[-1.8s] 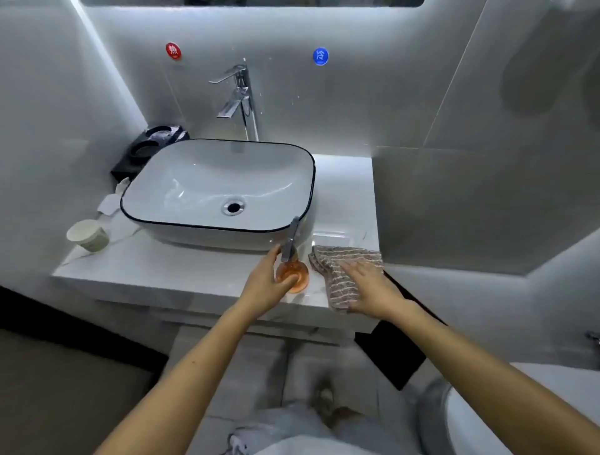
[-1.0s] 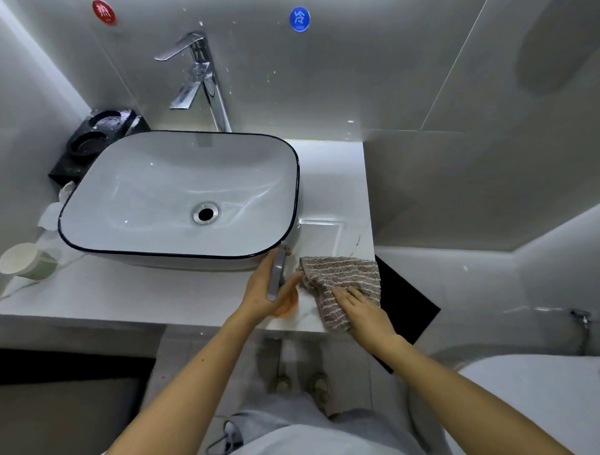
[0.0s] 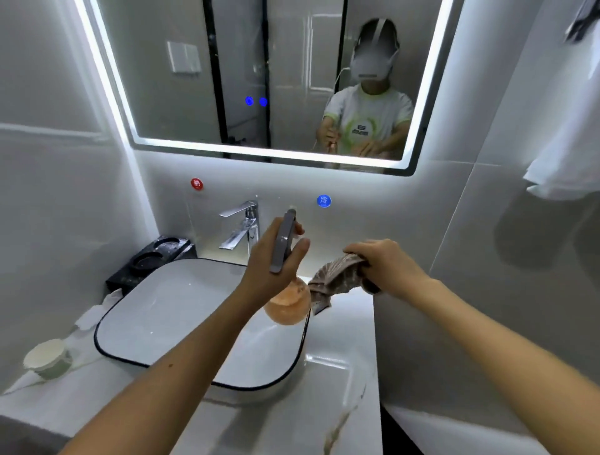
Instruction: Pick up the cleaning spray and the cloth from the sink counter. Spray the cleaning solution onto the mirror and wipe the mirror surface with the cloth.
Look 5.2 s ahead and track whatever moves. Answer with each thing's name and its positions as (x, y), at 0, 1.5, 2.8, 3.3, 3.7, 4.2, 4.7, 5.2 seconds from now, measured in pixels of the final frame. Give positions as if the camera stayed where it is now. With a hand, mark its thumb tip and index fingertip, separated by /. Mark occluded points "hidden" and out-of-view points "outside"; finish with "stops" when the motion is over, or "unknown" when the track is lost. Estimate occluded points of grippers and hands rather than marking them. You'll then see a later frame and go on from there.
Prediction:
orange spray bottle: (287, 284) (202, 137) (225, 118) (219, 117) (220, 116) (225, 102) (220, 106) (218, 112)
brown striped cloth: (339, 278) (289, 109) (303, 82) (313, 88) (310, 82) stops
left hand: (309, 238)/(301, 229) (218, 89)/(217, 99) (241, 79)/(242, 78) (237, 79)/(237, 73) (233, 78)/(236, 72) (233, 48)/(238, 55) (234, 58)/(228, 68) (232, 61)/(237, 71)
right hand: (367, 263)/(344, 250) (294, 80)/(289, 79) (292, 53)/(307, 42) (299, 77)/(310, 45) (292, 67)/(307, 39) (281, 70)/(308, 34) (291, 72)/(315, 35) (283, 68)/(314, 37)

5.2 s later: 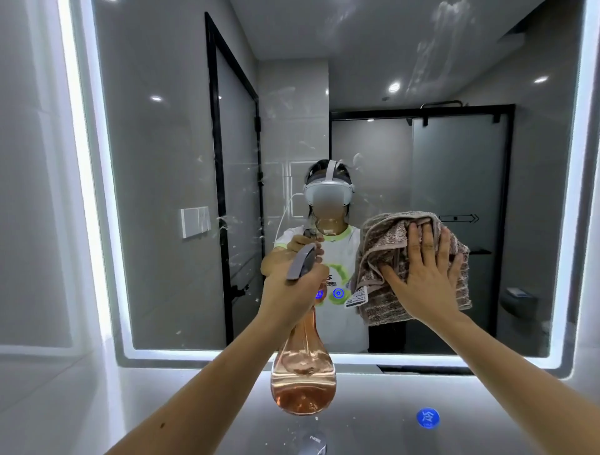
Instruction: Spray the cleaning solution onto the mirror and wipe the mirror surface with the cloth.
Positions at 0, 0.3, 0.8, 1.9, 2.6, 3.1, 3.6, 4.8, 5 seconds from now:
orange spray bottle: (304, 345) (223, 345) (97, 350) (90, 334) (163, 303) (176, 320) (133, 327) (107, 337) (98, 365)
brown striped cloth: (410, 267) (373, 257) (250, 253) (251, 236) (302, 254) (306, 256) (283, 245) (274, 247) (245, 273)
left hand: (322, 265)/(323, 274) (247, 263)/(248, 276) (130, 269)/(130, 275) (121, 252)/(121, 257) (186, 219)/(185, 237) (202, 241)/(206, 257) (159, 245)/(155, 257) (128, 260)/(133, 268) (126, 286)/(130, 293)
right hand: (383, 262)/(417, 222) (327, 252)/(354, 207) (207, 260)/(213, 214) (203, 237)/(215, 197) (266, 247)/(276, 217) (269, 252)/(272, 214) (236, 251)/(247, 209) (230, 249)/(238, 211) (206, 279)/(206, 243)

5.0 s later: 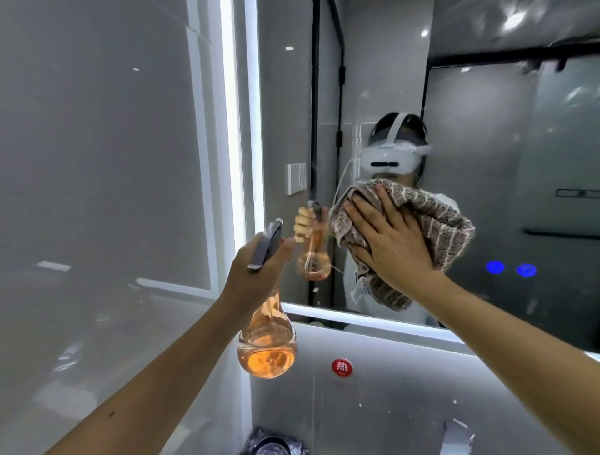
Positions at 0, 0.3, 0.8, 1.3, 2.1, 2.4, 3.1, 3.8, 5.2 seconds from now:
orange spray bottle: (267, 319) (259, 363) (244, 375) (266, 387) (253, 335) (249, 299) (255, 299) (270, 214) (233, 247)
brown striped cloth: (401, 238) (375, 274) (342, 292) (409, 318) (397, 269) (401, 209) (388, 238) (394, 135) (335, 148)
left hand: (290, 240)/(286, 249) (279, 285)/(276, 291) (262, 299)/(261, 300) (283, 313)/(279, 317) (272, 259)/(269, 267) (266, 223)/(268, 228) (271, 220)/(273, 225) (280, 133)/(283, 131) (242, 164)/(242, 164)
right hand: (354, 241)/(353, 202) (333, 279)/(327, 244) (315, 296)/(299, 269) (380, 326)/(359, 297) (362, 271)/(344, 240) (356, 207)/(351, 172) (345, 238)/(336, 209) (346, 126)/(347, 89) (289, 161)/(274, 126)

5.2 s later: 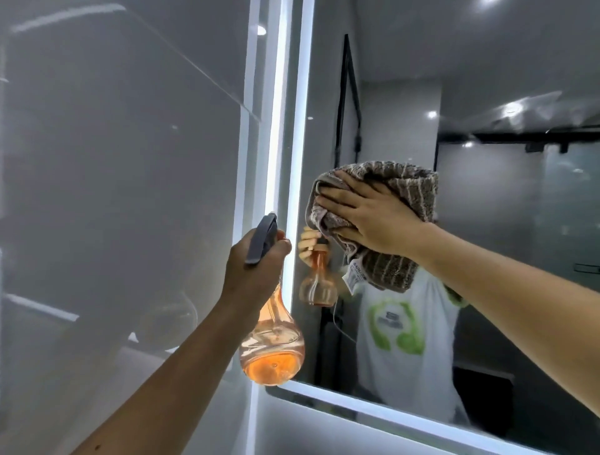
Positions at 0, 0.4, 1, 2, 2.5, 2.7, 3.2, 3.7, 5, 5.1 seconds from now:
orange spray bottle: (272, 320) (383, 332) outside outside outside (599, 250) (508, 226) outside (505, 374) (487, 345)
brown striped cloth: (377, 220) (550, 224) outside outside outside outside outside outside (599, 324) (579, 297)
left hand: (288, 232)/(289, 233) (399, 243)/(402, 245) outside outside outside outside (542, 131)/(551, 143) outside (514, 282)/(529, 285) (504, 259)/(520, 266)
right hand: (330, 228)/(316, 193) (496, 215)/(483, 173) outside outside outside outside (584, 143)/(597, 89) outside (532, 302)/(532, 258) (515, 277)/(512, 236)

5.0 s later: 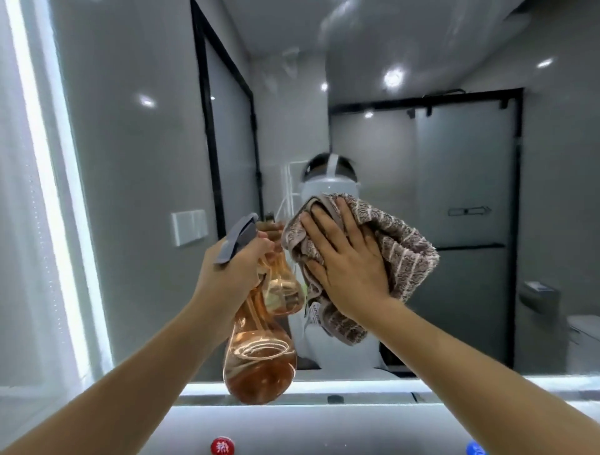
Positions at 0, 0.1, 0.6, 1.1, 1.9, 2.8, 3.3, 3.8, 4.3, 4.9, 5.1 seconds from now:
orange spray bottle: (257, 326) (237, 304) (208, 186) (203, 173) (277, 147) (279, 139) (260, 140) (306, 127) (207, 155) (233, 219) (251, 262)
brown striped cloth: (357, 261) (343, 240) (313, 127) (329, 71) (408, 62) (395, 58) (381, 61) (460, 52) (340, 18) (333, 110) (349, 161)
left hand: (271, 238)/(278, 239) (257, 218)/(264, 222) (212, 91)/(211, 93) (207, 75)/(211, 80) (300, 49)/(298, 67) (293, 39)/(295, 57) (276, 46)/(280, 60) (323, 30)/(328, 35) (221, 66)/(222, 69) (237, 144)/(242, 145) (262, 181)/(264, 182)
right hand: (308, 253)/(310, 212) (292, 232)/(294, 194) (257, 110)/(249, 60) (275, 48)/outside (358, 32)/outside (342, 21)/outside (329, 31)/outside (406, 13)/outside outside (276, 95)/(267, 48) (293, 158)/(279, 114)

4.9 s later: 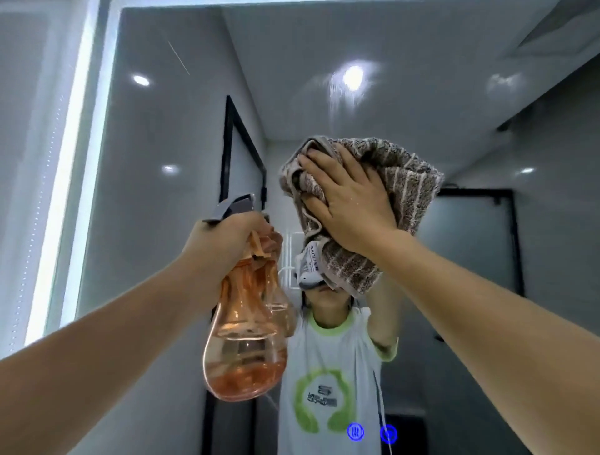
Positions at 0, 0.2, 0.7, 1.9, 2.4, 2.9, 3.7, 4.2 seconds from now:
orange spray bottle: (245, 314) (261, 375) (356, 265) (502, 233) (529, 208) (515, 200) (441, 181) (458, 212)
brown striped cloth: (360, 208) (377, 261) (412, 203) outside outside outside (545, 115) (586, 216)
left hand: (260, 231)/(267, 235) (284, 275)/(286, 278) (373, 170)/(379, 171) (534, 148)/(534, 159) (561, 137)/(568, 138) (552, 125)/(542, 129) (463, 110)/(470, 110) (480, 136)/(490, 136)
right hand: (305, 189)/(301, 149) (318, 252)/(307, 208) (359, 180)/(353, 135) (558, 172)/(563, 124) (559, 177)/(563, 129) (557, 178)/(563, 129) (496, 87)/(497, 46) (541, 198)/(504, 155)

